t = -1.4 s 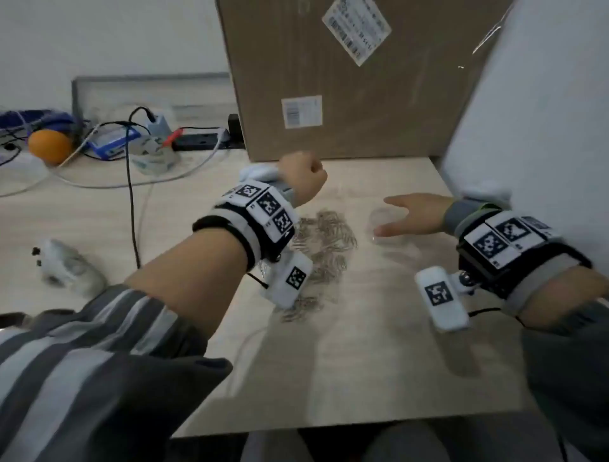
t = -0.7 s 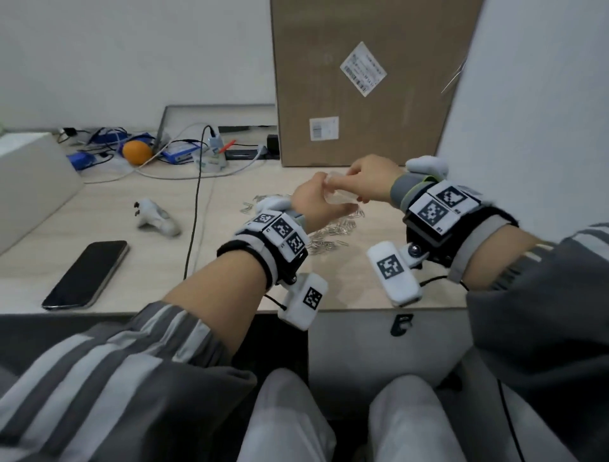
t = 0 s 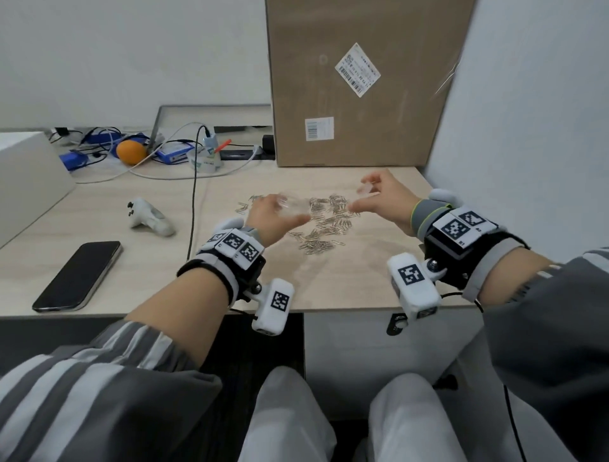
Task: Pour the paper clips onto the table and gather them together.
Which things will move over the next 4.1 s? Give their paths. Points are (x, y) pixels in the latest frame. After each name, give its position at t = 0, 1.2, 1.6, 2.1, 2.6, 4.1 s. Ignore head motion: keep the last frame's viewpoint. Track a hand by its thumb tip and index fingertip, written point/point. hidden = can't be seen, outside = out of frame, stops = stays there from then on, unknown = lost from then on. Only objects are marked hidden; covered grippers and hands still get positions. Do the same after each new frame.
pile of metal paper clips: (323, 223) (323, 223) (313, 229) (311, 226) (310, 231) (306, 228)
left hand: (317, 214)/(293, 207) (277, 193)/(257, 180) (272, 190)/(243, 192) (293, 192)/(288, 201) (294, 190)/(292, 199) (257, 211)/(233, 185)
right hand: (344, 208)/(360, 184) (339, 203)/(342, 185) (331, 203)/(351, 194) (302, 204)/(307, 203) (308, 196)/(312, 191) (314, 244)/(325, 221)

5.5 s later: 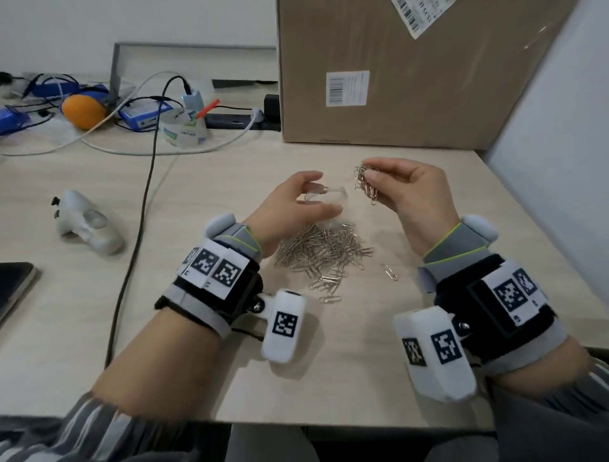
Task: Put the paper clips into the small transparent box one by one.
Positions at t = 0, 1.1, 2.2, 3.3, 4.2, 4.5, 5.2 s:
small transparent round box: (325, 204) (297, 201) (303, 213) (305, 217) (298, 215) (318, 227) (306, 215)
pile of metal paper clips: (324, 252) (313, 255) (335, 285) (335, 285) (335, 285) (335, 285) (334, 269)
left hand: (342, 208)/(322, 176) (313, 205)/(295, 176) (319, 215)/(297, 179) (323, 220)/(302, 184) (314, 214)/(295, 189) (336, 239)/(321, 197) (321, 217)/(304, 189)
right hand: (365, 174)/(364, 162) (327, 247)/(323, 227) (334, 205)/(334, 191) (336, 204)/(331, 191) (347, 212)/(343, 205) (327, 213)/(323, 202) (339, 254)/(350, 238)

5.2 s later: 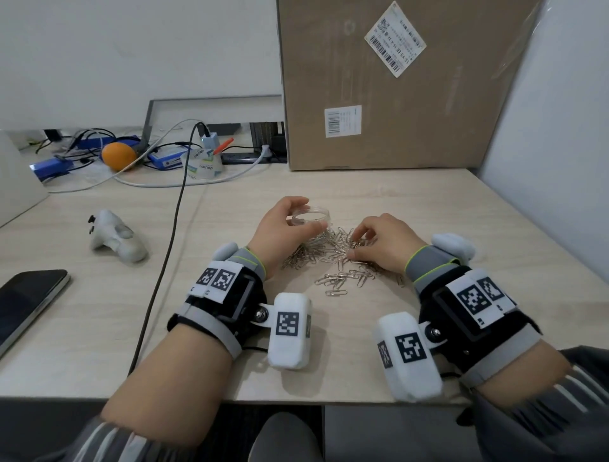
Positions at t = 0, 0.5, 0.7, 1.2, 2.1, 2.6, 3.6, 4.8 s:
small transparent round box: (310, 220) (310, 221) (312, 224) (325, 232) (288, 207) (291, 216) (280, 206) (312, 225)
pile of metal paper clips: (336, 255) (345, 259) (345, 259) (345, 259) (315, 252) (330, 253) (311, 251) (341, 263)
left hand: (324, 220)/(308, 198) (323, 220)/(312, 200) (326, 224)/(315, 203) (342, 242)/(331, 204) (299, 200)/(276, 185) (305, 211)/(283, 195) (291, 200)/(267, 184) (330, 236)/(316, 204)
right hand: (344, 255)/(353, 241) (368, 234)/(359, 233) (369, 223)/(361, 220) (332, 210)/(327, 205) (300, 251)/(300, 239) (341, 211)/(338, 208) (284, 261)/(289, 229) (315, 215)/(310, 208)

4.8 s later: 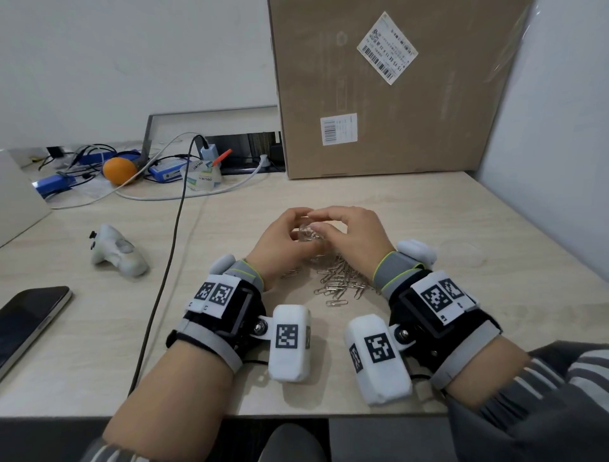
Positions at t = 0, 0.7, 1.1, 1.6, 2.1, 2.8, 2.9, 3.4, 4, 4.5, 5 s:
small transparent round box: (310, 233) (298, 226) (303, 229) (304, 234) (304, 232) (307, 234) (308, 234) (334, 248) (313, 229) (302, 227) (308, 234)
pile of metal paper clips: (336, 276) (336, 276) (345, 263) (339, 264) (343, 259) (344, 267) (344, 267) (344, 267) (344, 267) (331, 264) (345, 269)
left hand: (329, 244)/(314, 213) (313, 223)/(291, 201) (317, 226)/(296, 203) (319, 231)/(301, 209) (318, 229)/(300, 207) (322, 232)/(305, 210) (323, 232)/(305, 210) (349, 252)/(335, 216) (328, 229)/(305, 200) (316, 221)/(291, 198) (322, 231)/(302, 207)
right hand: (313, 224)/(308, 217) (331, 234)/(340, 223) (346, 286)/(344, 243) (353, 252)/(352, 249) (343, 264)/(360, 232) (364, 240)/(361, 242) (369, 236)/(365, 240) (356, 204)/(355, 201) (343, 207)/(335, 213) (326, 267)/(328, 251) (353, 237)/(352, 238)

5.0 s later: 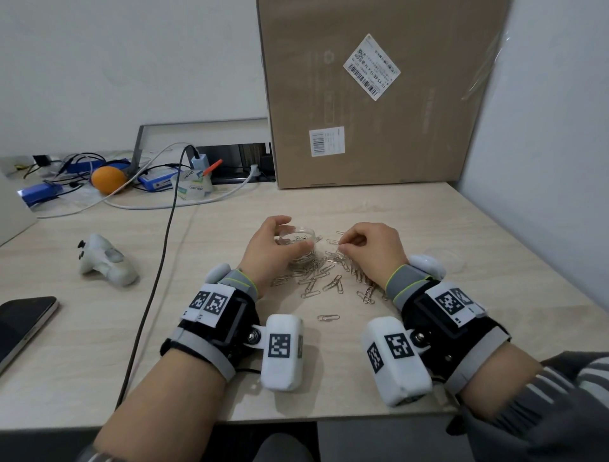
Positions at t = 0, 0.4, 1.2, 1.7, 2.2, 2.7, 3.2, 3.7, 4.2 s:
small transparent round box: (297, 242) (321, 254) (286, 232) (292, 240) (324, 257) (299, 238) (281, 234) stops
pile of metal paper clips: (329, 272) (329, 272) (312, 265) (337, 275) stops
left hand: (311, 240)/(291, 216) (333, 261)/(319, 224) (300, 228)/(275, 208) (306, 236)/(287, 215) (338, 265)/(325, 230) (311, 238)/(292, 212) (290, 227)/(271, 214) stops
right hand: (341, 245)/(339, 245) (325, 226)/(325, 225) (310, 272)/(309, 264) (329, 251)/(330, 250) (321, 228)/(324, 226) (379, 196)/(366, 216) (372, 222)/(362, 240) (393, 232)/(385, 253) (379, 209)/(364, 244)

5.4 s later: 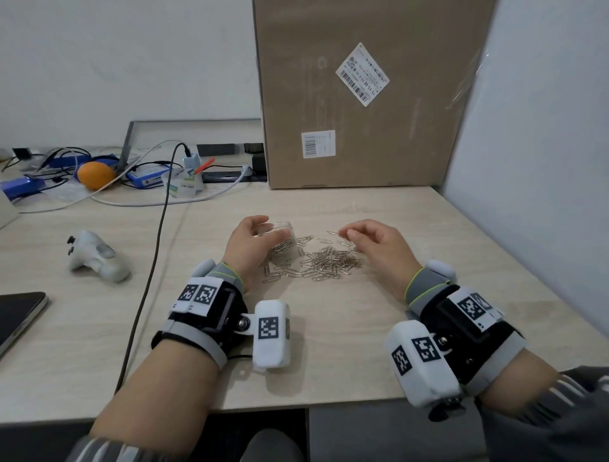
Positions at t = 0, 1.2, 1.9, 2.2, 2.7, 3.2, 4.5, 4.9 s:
small transparent round box: (276, 235) (286, 238) (302, 248) (313, 252) (305, 245) (279, 232) (309, 252) (297, 238)
pile of metal paper clips: (324, 262) (307, 262) (327, 264) (327, 264) (327, 264) (298, 260) (326, 268) (326, 268)
left hand: (292, 228)/(271, 216) (298, 234)/(282, 218) (313, 247)/(301, 222) (326, 259)/(316, 227) (318, 244)/(300, 215) (293, 225)/(269, 208) (323, 260)/(310, 225) (309, 236)/(291, 210)
right hand: (349, 231)/(340, 231) (328, 261)/(327, 257) (341, 226)/(340, 217) (318, 231)/(314, 223) (325, 225)/(315, 217) (299, 269)/(303, 251) (314, 235)/(307, 231) (325, 216)/(315, 214)

